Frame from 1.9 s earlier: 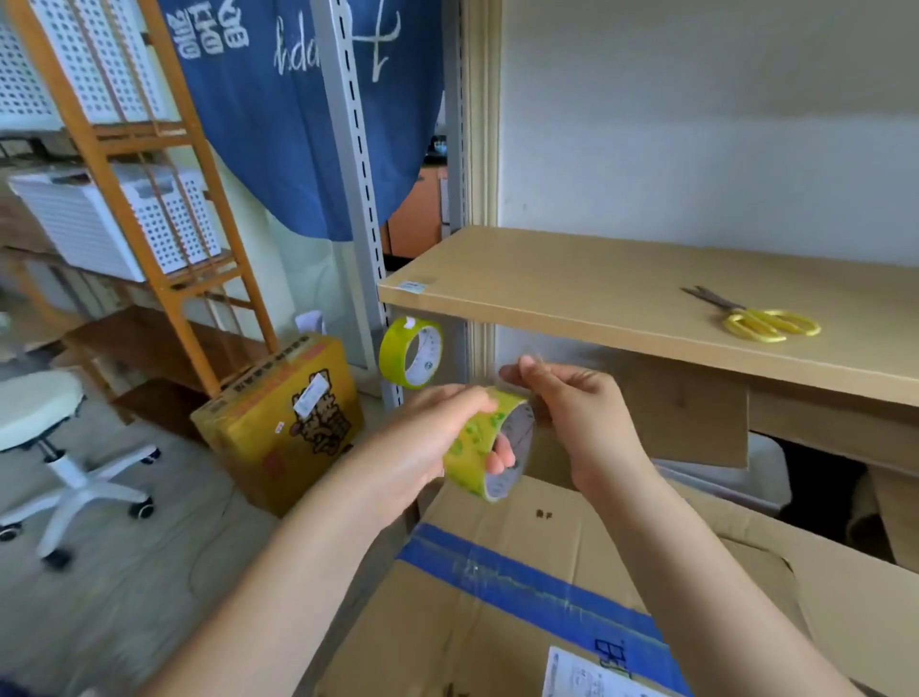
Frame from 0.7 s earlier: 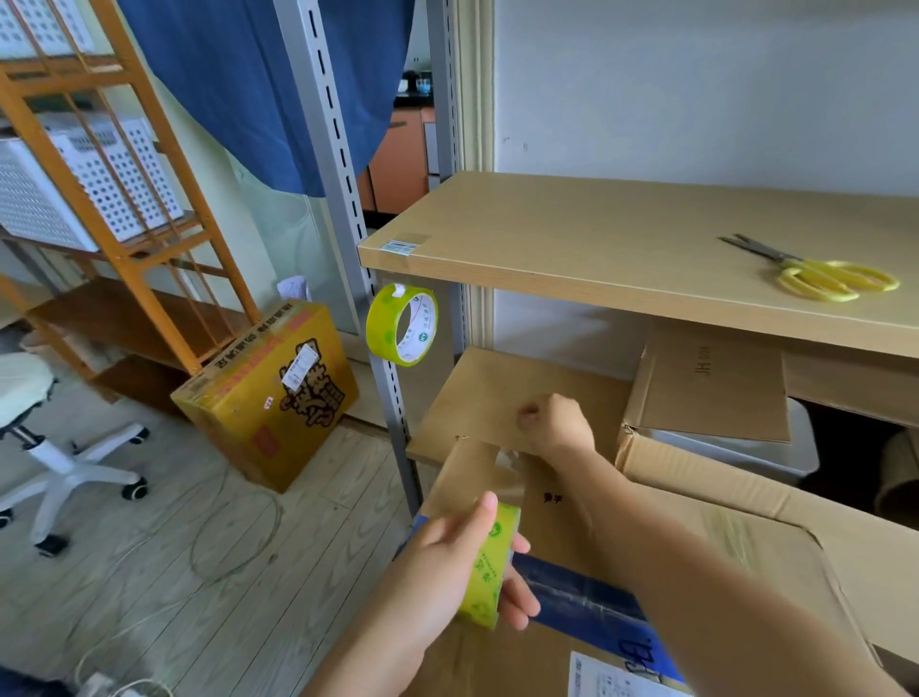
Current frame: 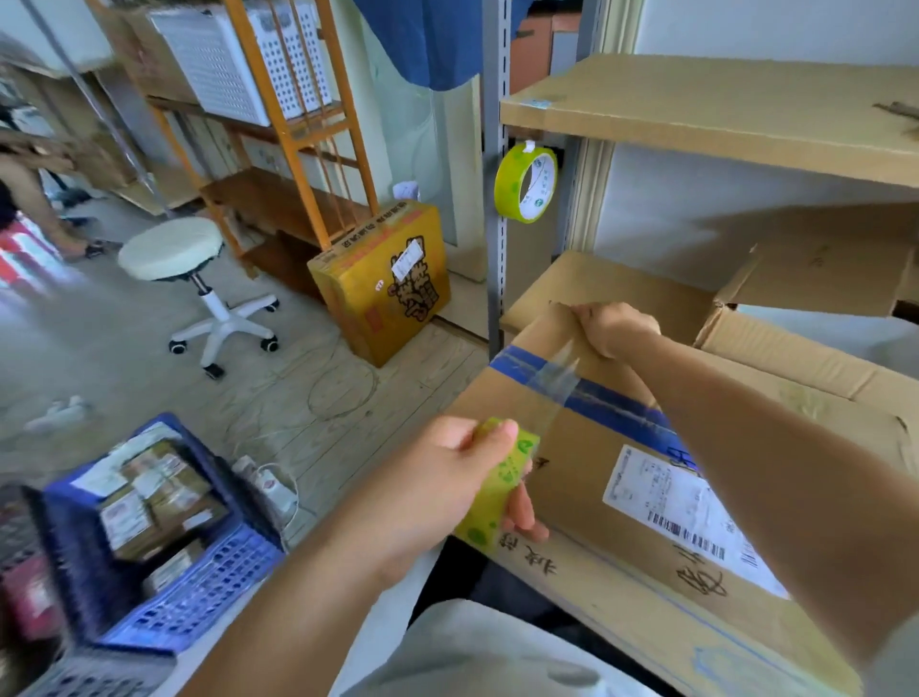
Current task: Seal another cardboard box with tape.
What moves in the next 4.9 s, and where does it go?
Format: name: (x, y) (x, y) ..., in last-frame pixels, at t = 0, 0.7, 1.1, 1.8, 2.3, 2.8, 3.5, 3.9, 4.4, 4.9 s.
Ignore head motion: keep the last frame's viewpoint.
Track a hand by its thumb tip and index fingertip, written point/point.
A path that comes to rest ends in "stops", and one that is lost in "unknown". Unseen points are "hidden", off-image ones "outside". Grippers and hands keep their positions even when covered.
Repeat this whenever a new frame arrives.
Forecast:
yellow tape roll with green print: (497, 484) (452, 579) (464, 548) (493, 514) (526, 440) (577, 278) (588, 333) (598, 397) (593, 434) (580, 461)
cardboard box with blue tape: (668, 481) (612, 542) hidden hidden (759, 322) (884, 231) (814, 293) (827, 321) (808, 306) (785, 297)
left hand: (518, 420)/(530, 471) (473, 518)/(480, 561) (476, 527)/(503, 556) (517, 470)/(520, 506) (539, 396)/(557, 411) (578, 256)/(601, 263) (604, 301)/(612, 339) (608, 356)/(607, 407) (603, 409)/(600, 439) (599, 411)/(593, 454)
right hand: (577, 299)/(580, 318) (584, 309)/(584, 321) (485, 459)/(504, 385) (547, 347)/(562, 331) (599, 393)/(628, 261) (729, 242)/(722, 184) (845, 236)/(869, 198) (740, 229)/(822, 216) (648, 189)/(668, 162) (672, 158)/(686, 153)

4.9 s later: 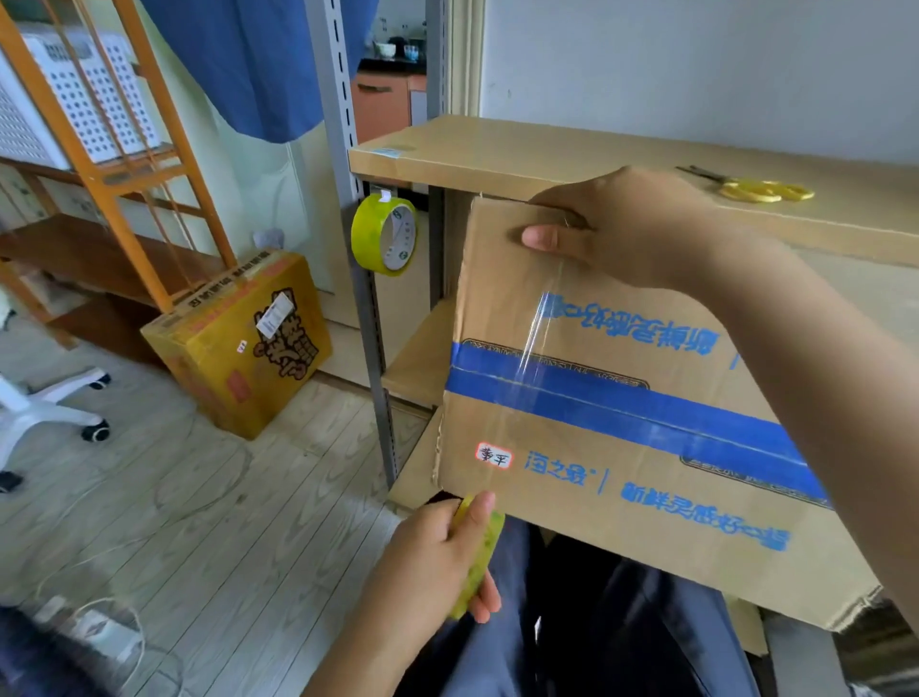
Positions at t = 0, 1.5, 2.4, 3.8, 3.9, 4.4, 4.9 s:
yellow tape roll with green print: (477, 555) (498, 501) (388, 622) outside (440, 688) (474, 671) (421, 625)
cardboard box with blue tape: (661, 402) (670, 396) (664, 491) (643, 540) (646, 543) (655, 539) (701, 571)
left hand: (490, 492)/(490, 540) (505, 488)/(509, 477) (413, 591)/(442, 602) (446, 625)/outside (454, 618)/(471, 685) (483, 609)/(493, 650) (427, 551)/(445, 561)
right hand: (523, 221)/(537, 214) (518, 328)/(556, 195) (498, 382)/(517, 326) (456, 498)/(445, 434) (459, 497)/(448, 435) (459, 509)/(451, 451) (522, 367)/(561, 402)

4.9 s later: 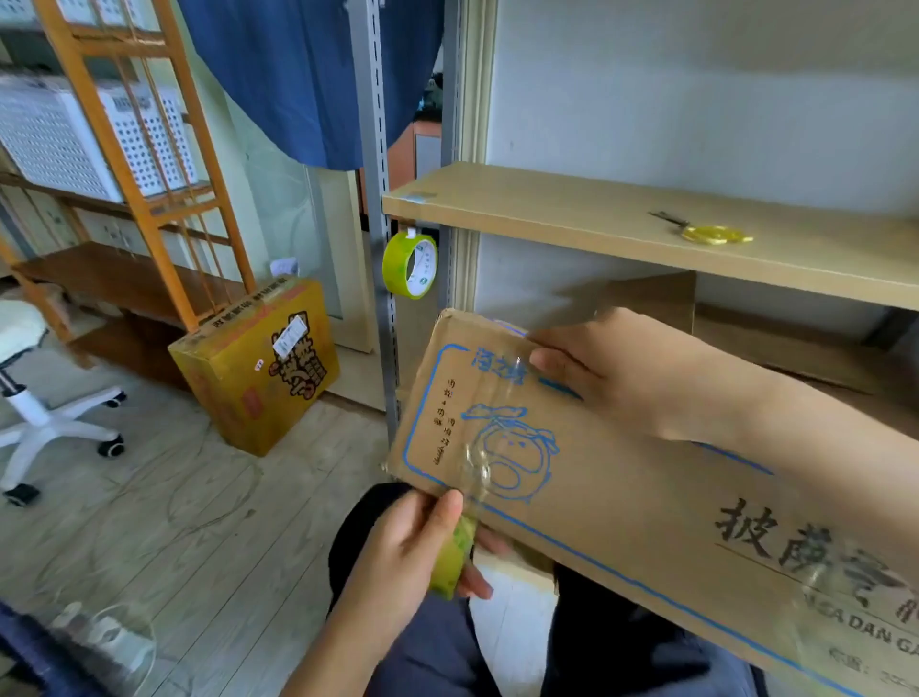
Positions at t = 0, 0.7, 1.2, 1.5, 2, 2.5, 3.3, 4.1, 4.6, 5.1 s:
yellow tape roll with green print: (454, 553) (491, 373) (490, 473) (513, 492) (509, 528) (496, 539) (507, 555) (515, 556) (513, 539) (462, 551)
cardboard box with blue tape: (661, 489) (652, 415) (635, 423) (632, 431) (630, 424) (631, 428) (643, 419) (656, 427) (669, 450) (654, 463)
left hand: (460, 493)/(470, 512) (497, 327)/(513, 377) (492, 439)/(495, 478) (511, 454)/(513, 491) (525, 502)/(526, 531) (497, 492)/(495, 540) (512, 519)/(517, 561) (516, 524)/(523, 560) (510, 522)/(505, 542) (472, 519)/(478, 538)
right hand: (532, 350)/(561, 377) (492, 308)/(469, 275) (516, 305)/(501, 267) (479, 312)/(496, 293) (490, 283)/(514, 286) (482, 276)/(515, 277) (517, 284)/(565, 285) (528, 285)/(575, 289) (551, 276)/(603, 289) (553, 308)/(575, 280)

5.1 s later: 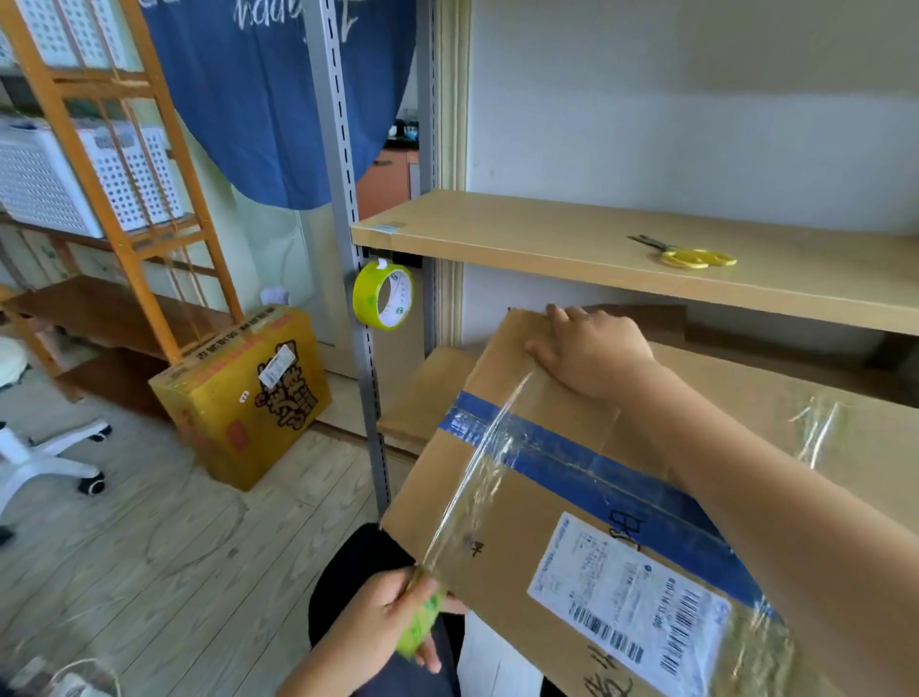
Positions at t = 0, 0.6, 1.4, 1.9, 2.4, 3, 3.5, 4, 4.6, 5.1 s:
yellow tape roll with green print: (421, 621) (332, 672) (332, 686) (362, 665) (361, 615) (361, 615) (338, 645) outside outside (446, 367)
cardboard box with blue tape: (646, 503) (594, 515) (581, 536) (594, 533) (586, 513) stops
yellow-handled scissors: (685, 254) (685, 254) (685, 254) (685, 254) (685, 254) (679, 253) (561, 258) (352, 471) (380, 687) (631, 258)
left hand: (440, 577)/(450, 595) (369, 596)/(371, 636) (390, 606)/(409, 641) (406, 590)/(424, 621) (502, 342)/(497, 351) (367, 392)/(387, 397) (367, 530)/(357, 551) (367, 622)/(381, 645) (328, 665)/(340, 692) (465, 310)/(482, 319)
right hand: (527, 339)/(552, 308) (448, 362)/(468, 320) (377, 549)/(372, 461) (390, 546)/(376, 460) (632, 251)/(627, 253) (704, 248)/(719, 258) (557, 270)/(585, 298) (321, 480)/(344, 518) (353, 689)/outside (657, 254)/(659, 257)

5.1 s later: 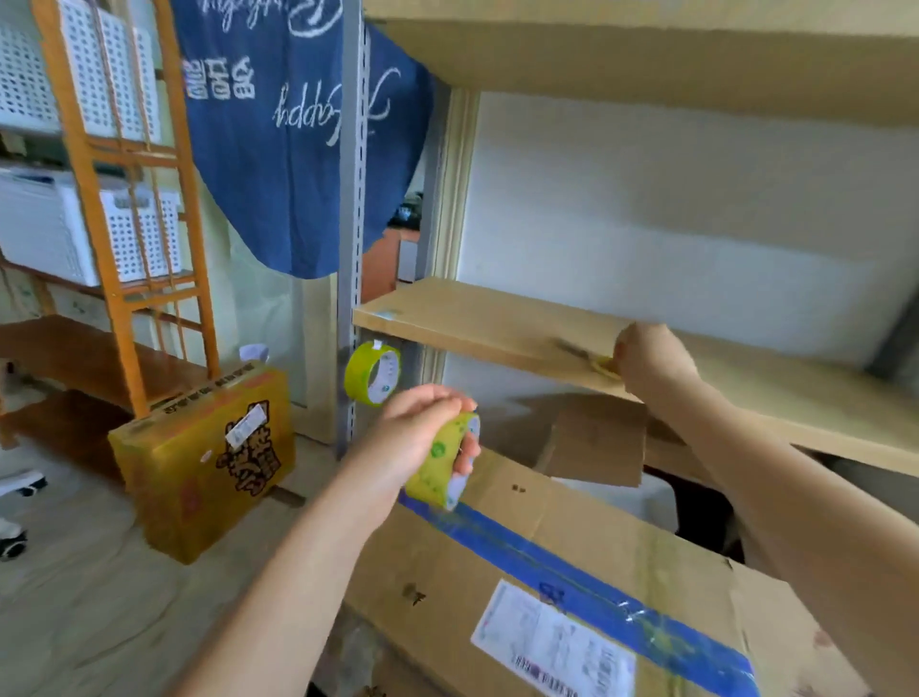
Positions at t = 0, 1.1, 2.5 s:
yellow tape roll with green print: (444, 460) (503, 380) (501, 378)
cardboard box with blue tape: (553, 596) (553, 596) (493, 620)
left hand: (460, 404)/(473, 413) (525, 329)/(520, 363) (348, 491)/(354, 507)
right hand: (623, 362)/(624, 364) (514, 336)/(540, 319) (553, 549)/(545, 554)

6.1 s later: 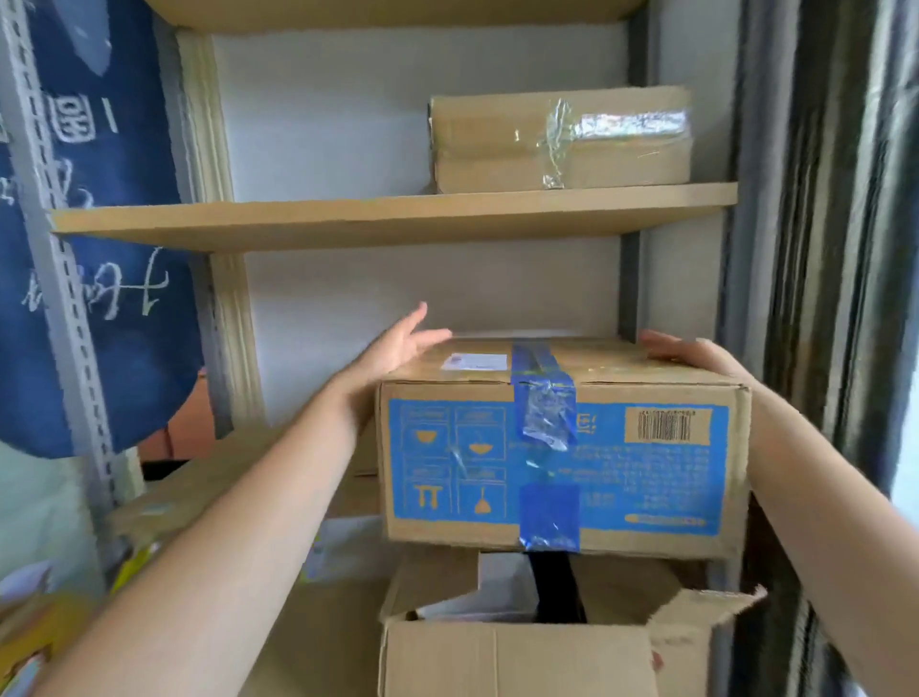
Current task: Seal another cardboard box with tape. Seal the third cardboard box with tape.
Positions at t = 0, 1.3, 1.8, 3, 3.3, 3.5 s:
cardboard box with blue tape: (560, 438) (610, 433) stops
open cardboard box with red print: (538, 625) (538, 625) (521, 623) (439, 669) (433, 654) (448, 675)
left hand: (430, 317)/(449, 341) (508, 643)/(515, 643) (543, 642)/(517, 648) outside outside (593, 630)/(548, 633)
right hand: (645, 358)/(632, 341) (583, 603)/(589, 587) (657, 649)/(661, 652) outside/(599, 652) (615, 652)/(592, 688) (687, 620)/(610, 645)

